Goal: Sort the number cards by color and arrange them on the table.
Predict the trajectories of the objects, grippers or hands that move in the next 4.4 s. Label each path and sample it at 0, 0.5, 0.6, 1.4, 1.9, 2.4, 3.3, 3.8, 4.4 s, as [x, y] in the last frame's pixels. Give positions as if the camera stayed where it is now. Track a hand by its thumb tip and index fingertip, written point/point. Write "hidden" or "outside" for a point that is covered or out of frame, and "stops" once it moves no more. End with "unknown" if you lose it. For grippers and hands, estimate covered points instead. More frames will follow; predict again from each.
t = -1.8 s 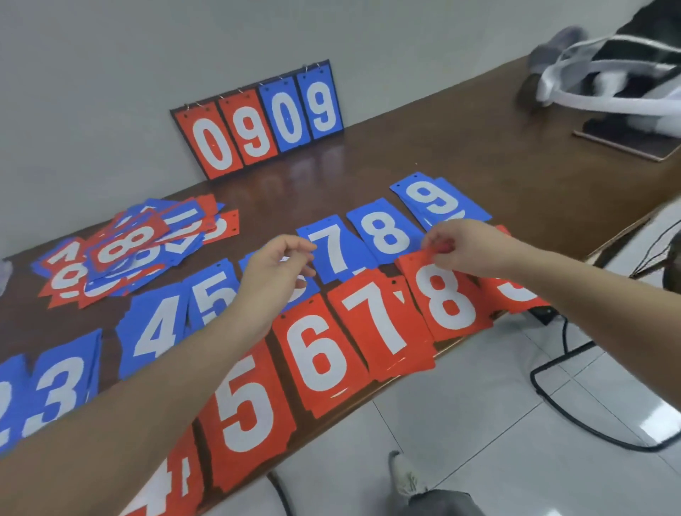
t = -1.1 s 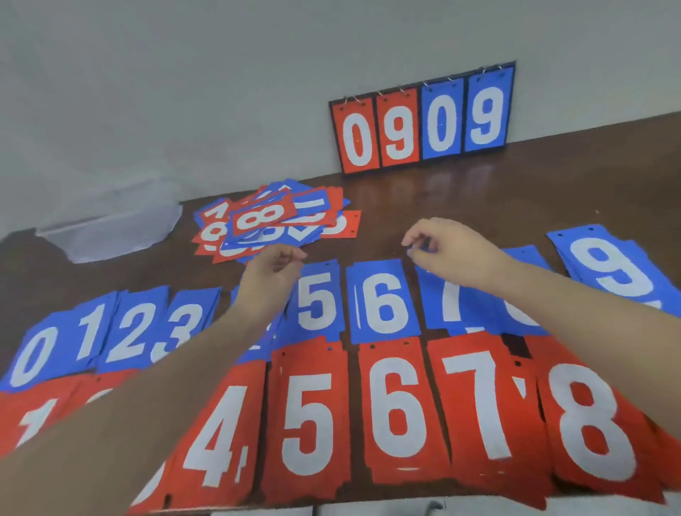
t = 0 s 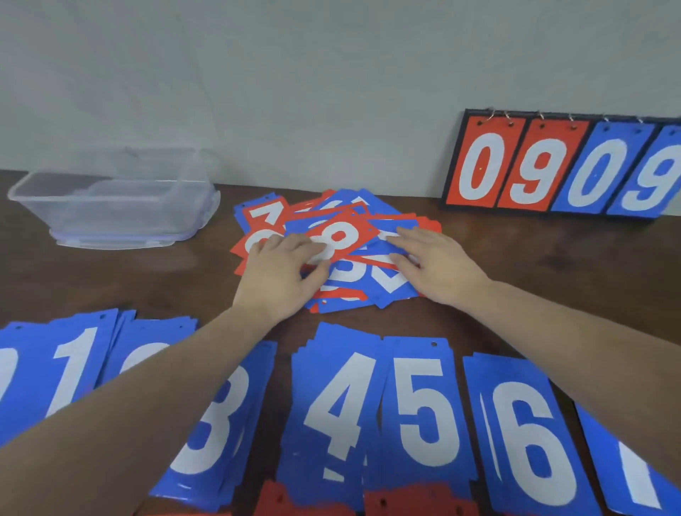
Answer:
red 8 card: [333, 239] [322, 246] [320, 246] [320, 242] [335, 247] [382, 317] [536, 397] outside outside
blue 7 card: [392, 233] [402, 244] [403, 246] [435, 260] [456, 241] [584, 320] [663, 460] stops
left hand: [327, 260]/[323, 246] [331, 263]/[312, 245] [328, 262]/[309, 239] [322, 264]/[313, 242] [321, 254]/[314, 221] [373, 320]/[376, 296] [511, 395]/[496, 308] outside outside
right hand: [394, 254]/[388, 235] [403, 261]/[413, 239] [398, 263]/[409, 232] [419, 279]/[445, 245] [436, 269]/[465, 224] [583, 293]/[583, 303] [641, 407]/[632, 352] outside outside

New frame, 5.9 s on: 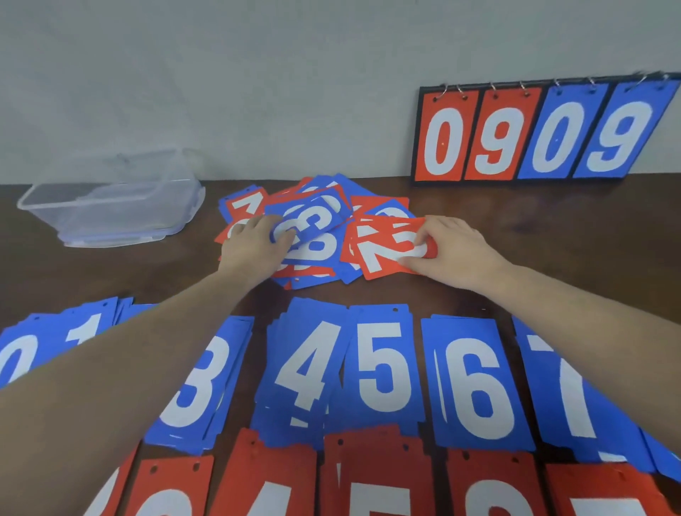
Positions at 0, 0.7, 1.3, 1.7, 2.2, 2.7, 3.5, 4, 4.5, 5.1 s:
blue 3 card: [303, 222] [295, 226] [311, 242] [337, 264] [297, 307] [160, 348] outside [4, 429] [104, 390] [232, 357]
red 2 card: [394, 249] [388, 249] [409, 231] [436, 252] [367, 278] [264, 315] [148, 360] [79, 494] [90, 504] [90, 504]
left hand: [294, 227]/[279, 216] [298, 236]/[275, 217] [317, 253]/[294, 221] [333, 272]/[321, 262] [280, 335]/[277, 322] [108, 373]/[94, 363] outside outside [51, 361]/[57, 337] [203, 328]/[208, 308]
right hand: [399, 260]/[415, 244] [385, 257]/[409, 213] [410, 236]/[426, 213] [428, 259]/[436, 213] [394, 260]/[381, 241] [294, 287]/[281, 259] [161, 312]/[146, 291] [89, 425]/[84, 415] [205, 363]/[197, 371] [271, 377]/[260, 375]

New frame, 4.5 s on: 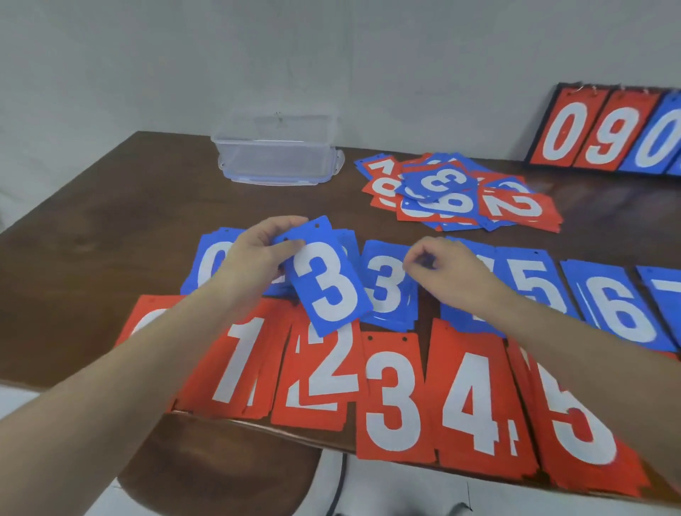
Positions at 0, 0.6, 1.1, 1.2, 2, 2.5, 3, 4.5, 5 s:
blue 3 card: [325, 278] [397, 278] [391, 277] [387, 278] [398, 276] stops
red 2 card: [332, 356] [332, 356] [319, 361] [310, 367] [290, 362] stops
blue 3 card: [441, 180] [441, 180] [441, 180] [441, 180] [441, 180] [443, 184] [445, 189] [407, 214] [296, 271]
red 2 card: [515, 206] [515, 206] [515, 206] [515, 206] [515, 206] [509, 210] [518, 204] [453, 228] [370, 272]
left hand: [303, 244]/[307, 227] [382, 248]/[386, 233] [332, 363]/[349, 308] [321, 369]/[344, 316] [423, 208]/[424, 196] [436, 200]/[424, 182] [443, 204]/[425, 174] [390, 191]/[395, 189] [263, 236]/[269, 239]
right hand: [406, 266]/[404, 269] [460, 281]/[456, 277] [385, 295]/[379, 273] [375, 302]/[373, 277] [510, 211]/[503, 208] [515, 214]/[513, 194] [514, 206]/[536, 186] [475, 218]/[461, 197] [396, 243]/[380, 229]

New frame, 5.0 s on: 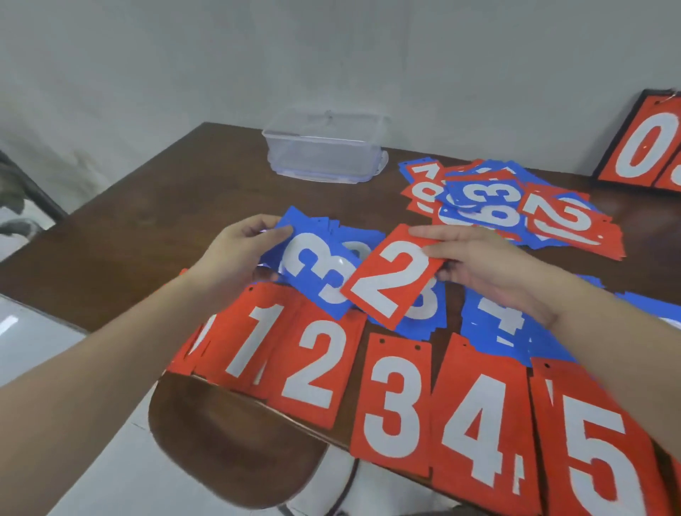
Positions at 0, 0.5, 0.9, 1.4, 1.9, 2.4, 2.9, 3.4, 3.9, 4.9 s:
blue 3 card: [316, 265] [226, 297] [267, 297] [416, 274] [423, 273] stops
red 2 card: [393, 277] [326, 354] [310, 350] stops
blue 3 card: [487, 194] [487, 194] [487, 194] [487, 194] [487, 194] [490, 192] [474, 194] [452, 199] [437, 201] [400, 218]
blue 6 card: [492, 216] [492, 216] [492, 216] [492, 216] [492, 216] [492, 216] [498, 220] [501, 225] [496, 231] [521, 202]
left hand: [289, 229]/[295, 232] [193, 256]/[203, 260] [250, 244]/[247, 248] [428, 233]/[426, 234] [445, 208]/[448, 206] [488, 205]/[477, 177] [460, 207]/[457, 192] [448, 216]/[438, 200] [437, 224]/[413, 196] [380, 205]/[383, 181]
right hand: [422, 250]/[408, 234] [333, 308]/[317, 299] [369, 296]/[363, 274] [516, 273]/[508, 261] [576, 234]/[570, 226] [571, 223]/[566, 213] [526, 237]/[512, 232] [508, 233]/[506, 211] [504, 243]/[503, 216] [525, 197]/[515, 191]

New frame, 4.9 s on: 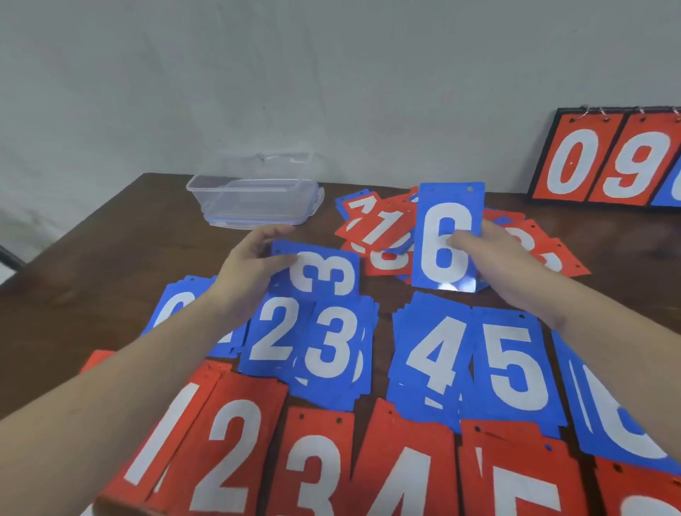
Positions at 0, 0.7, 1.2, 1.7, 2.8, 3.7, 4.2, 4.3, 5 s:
blue 3 card: [317, 272] [300, 337] [336, 331] [330, 352] stops
blue 6 card: [447, 238] [406, 304] [491, 329] [639, 382] [615, 398] stops
red 2 card: [495, 240] [495, 240] [495, 240] [495, 240] [509, 243] [532, 250] [536, 250] [532, 248] [542, 252]
red 6 card: [387, 261] [387, 261] [387, 261] [387, 261] [387, 261] [436, 260] stops
red 9 card: [559, 259] [559, 259] [559, 259] [559, 259] [559, 259] [562, 274] [569, 268] [570, 267] [579, 261]
left hand: [295, 260]/[296, 235] [275, 286]/[284, 279] [333, 294]/[336, 285] [395, 301]/[403, 294] [397, 244]/[377, 229] [446, 272]/[432, 254] [445, 273]/[442, 238] [447, 273]/[443, 240] [462, 238]/[435, 193]
right hand: [446, 236]/[436, 229] [405, 297]/[402, 282] [497, 323]/[496, 300] [659, 357]/[666, 356] [520, 253]/[516, 231] [537, 276]/[553, 218] [516, 253]/[552, 219] [518, 253]/[545, 220] [528, 262]/[545, 201]

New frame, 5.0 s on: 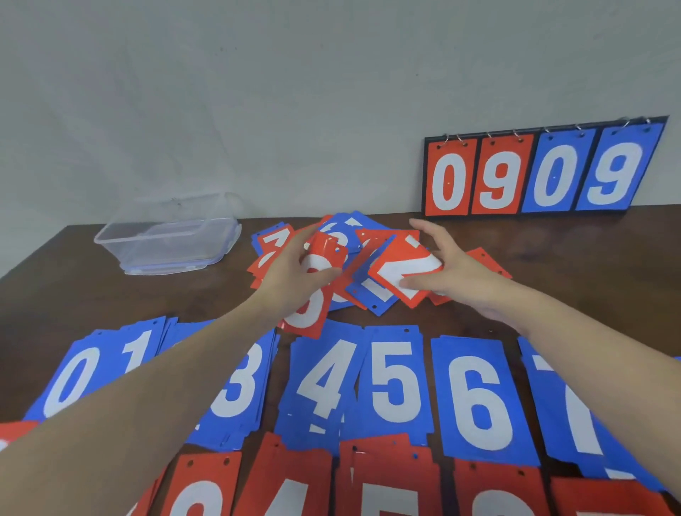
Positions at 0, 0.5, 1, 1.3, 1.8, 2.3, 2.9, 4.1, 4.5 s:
red 2 card: [405, 270] [386, 330] [360, 362] [273, 411] outside [118, 501] stops
red 6 card: [313, 287] [318, 323] [229, 372] [111, 433] outside outside outside outside outside
left hand: [340, 265]/[317, 225] [312, 308]/[316, 268] [209, 359]/[211, 320] [88, 413]/[94, 370] outside outside/[2, 447] [392, 449]/[395, 425] [332, 352]/[336, 340] [296, 289]/[294, 271]
right hand: [397, 280]/[408, 224] [397, 299]/[381, 276] [368, 323]/[363, 302] [291, 373]/[289, 354] [111, 449]/[105, 437] [163, 422]/[170, 409] [611, 436]/[614, 446] [477, 349]/[473, 352] [406, 308]/[398, 301]

